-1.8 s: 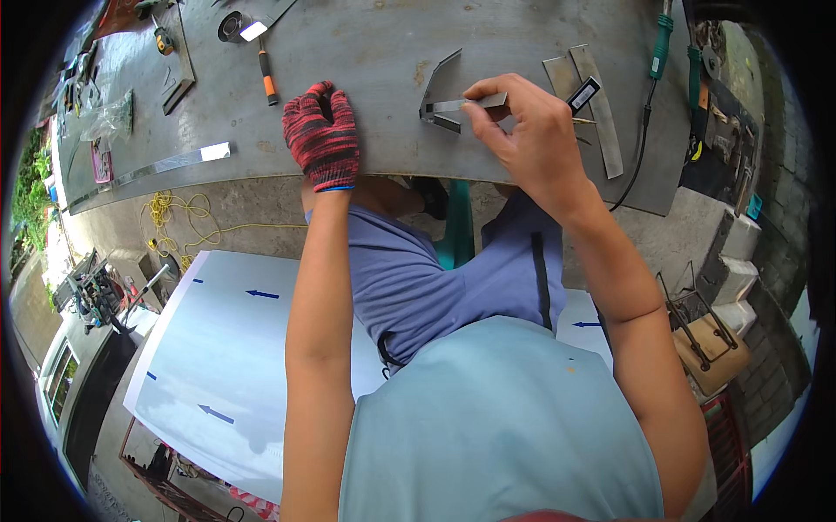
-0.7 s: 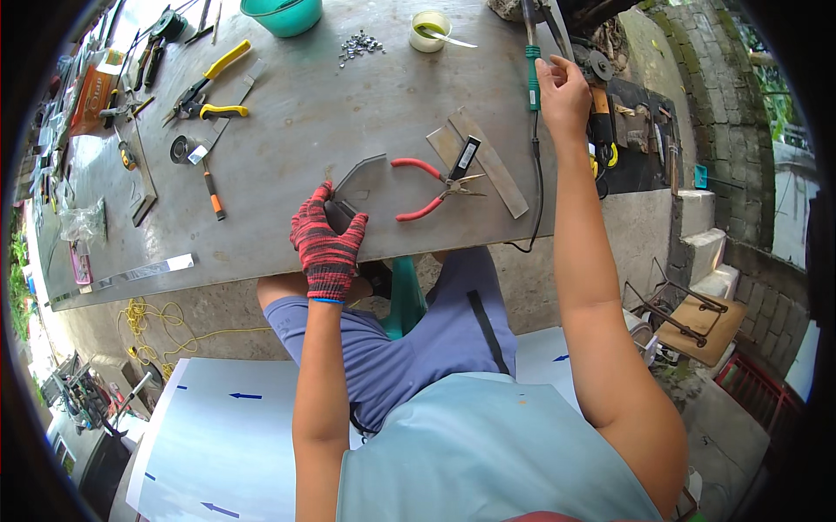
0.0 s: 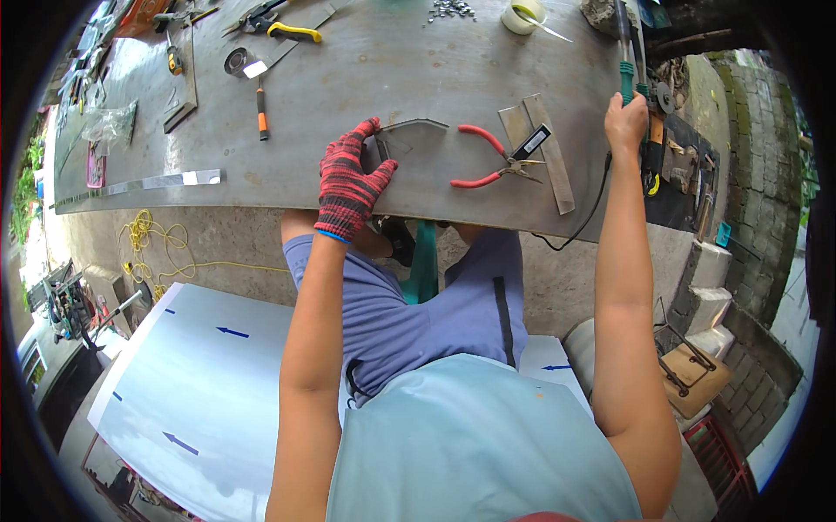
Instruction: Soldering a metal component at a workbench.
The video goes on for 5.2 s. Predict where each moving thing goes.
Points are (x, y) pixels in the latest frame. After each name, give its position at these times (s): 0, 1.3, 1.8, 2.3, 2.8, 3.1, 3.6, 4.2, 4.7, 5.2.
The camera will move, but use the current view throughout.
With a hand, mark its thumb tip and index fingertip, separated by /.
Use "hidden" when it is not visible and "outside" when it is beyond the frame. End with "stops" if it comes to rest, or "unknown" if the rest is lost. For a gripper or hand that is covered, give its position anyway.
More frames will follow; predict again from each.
bent sheet-metal component: (401, 130) (380, 146) stops
green-handled soldering iron: (626, 69) (438, 208) (441, 206) (442, 201) (448, 201) (447, 200) (450, 202) (444, 203) (447, 197) (454, 197)
left hand: (391, 166)/(374, 122) (368, 165)/(367, 130) (368, 165)/(369, 132) (367, 165)/(369, 131) (369, 165)/(370, 130) stops
right hand: (616, 91)/(629, 92) (495, 233)/(492, 201) (497, 230)/(492, 197) (501, 221)/(498, 194) (500, 221)/(504, 202) (500, 217)/(504, 199) (500, 220)/(505, 202) (500, 220)/(504, 196) (505, 215)/(507, 188) (508, 212)/(510, 187)

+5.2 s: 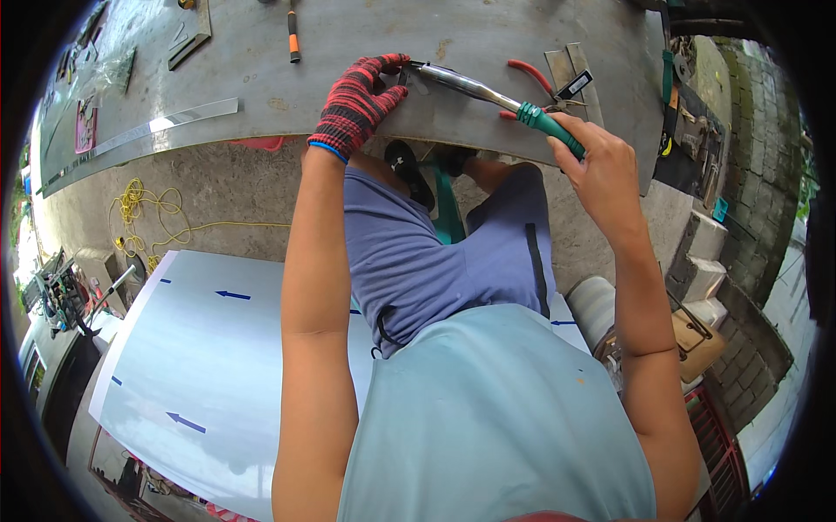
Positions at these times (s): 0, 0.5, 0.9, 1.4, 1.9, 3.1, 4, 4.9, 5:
right hand: (554, 140)/(555, 116) (548, 150)/(550, 124) (553, 142)/(554, 116) (553, 150)/(553, 122) (554, 148)/(553, 120) (553, 150)/(552, 120) (561, 154)/(559, 124) stops

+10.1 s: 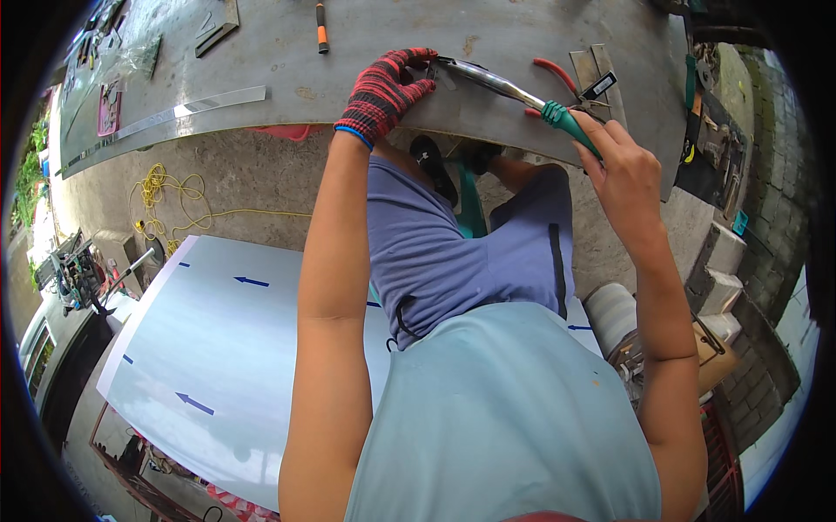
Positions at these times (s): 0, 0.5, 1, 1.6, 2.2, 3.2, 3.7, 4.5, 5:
green-handled soldering iron: (543, 107) (543, 108) (544, 107) (541, 108) (544, 108) (625, 116) (689, 127) (664, 44) (667, 46)
right hand: (580, 146)/(575, 111) (580, 147)/(575, 112) (582, 147)/(577, 112) (579, 144)/(573, 111) (581, 145)/(575, 112) (646, 161)/(653, 138) (681, 152)/(683, 151) (656, 53)/(662, 61) (552, 56)/(558, 41)

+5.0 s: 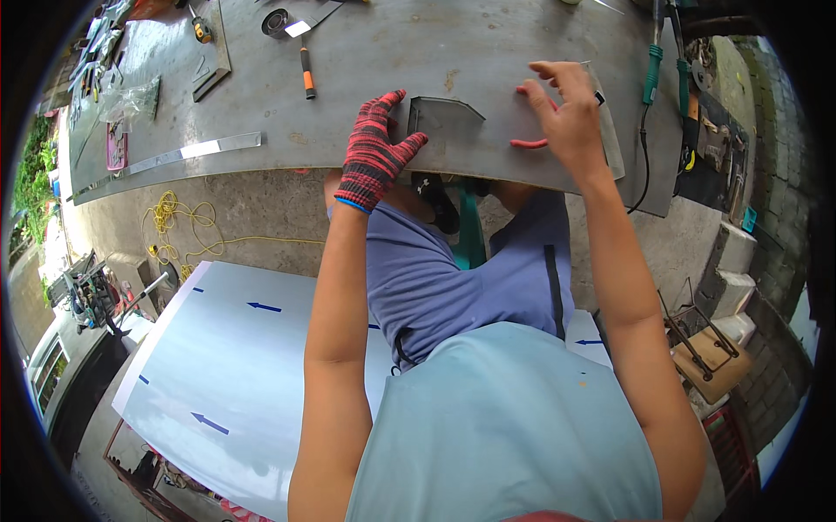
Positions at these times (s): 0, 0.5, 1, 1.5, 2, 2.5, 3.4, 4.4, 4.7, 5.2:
bent sheet-metal component: (439, 106) (441, 105) (450, 183) (428, 221) (425, 222) (414, 234) (428, 241) (432, 256) stops
left hand: (422, 140)/(402, 92) (434, 126)/(408, 104) (441, 228)/(437, 180) (424, 268)/(419, 221) (417, 258)/(423, 218) (397, 260)/(404, 221) (415, 298)/(387, 224) (428, 320)/(410, 249) (434, 316)/(411, 254) (420, 293)/(408, 254)
right hand: (536, 83)/(542, 67) (466, 106)/(467, 100) (470, 195)/(463, 191) (455, 253)/(448, 246) (460, 261)/(436, 254) (442, 287)/(415, 279) (454, 272)/(446, 255) (443, 275)/(448, 269) (442, 276)/(447, 272) (440, 279)/(427, 275)

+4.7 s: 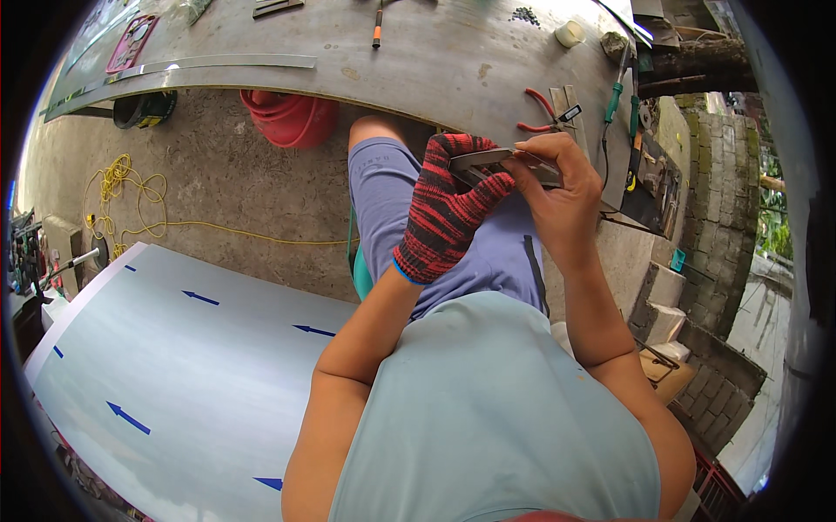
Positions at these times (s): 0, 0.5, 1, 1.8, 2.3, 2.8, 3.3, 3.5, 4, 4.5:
bent sheet-metal component: (492, 158) (491, 160) (489, 163) (490, 164) (491, 158) (495, 162) (494, 157) (496, 157) (498, 141) (503, 137)
left hand: (509, 186)/(479, 148) (493, 171)/(477, 148) (495, 170)/(478, 151) (499, 176)/(482, 149) (491, 182)/(467, 138) (508, 217)/(475, 142) (504, 213)/(472, 140) (505, 213)/(473, 140) (505, 186)/(480, 125) (511, 187)/(492, 125)
right hand: (510, 161)/(524, 149) (513, 158)/(514, 143) (515, 163)/(506, 156) (509, 166)/(506, 159) (505, 168)/(514, 142) (509, 168)/(521, 149) (512, 165)/(519, 144) (510, 166)/(519, 145) (515, 150)/(521, 129) (535, 133)/(537, 124)

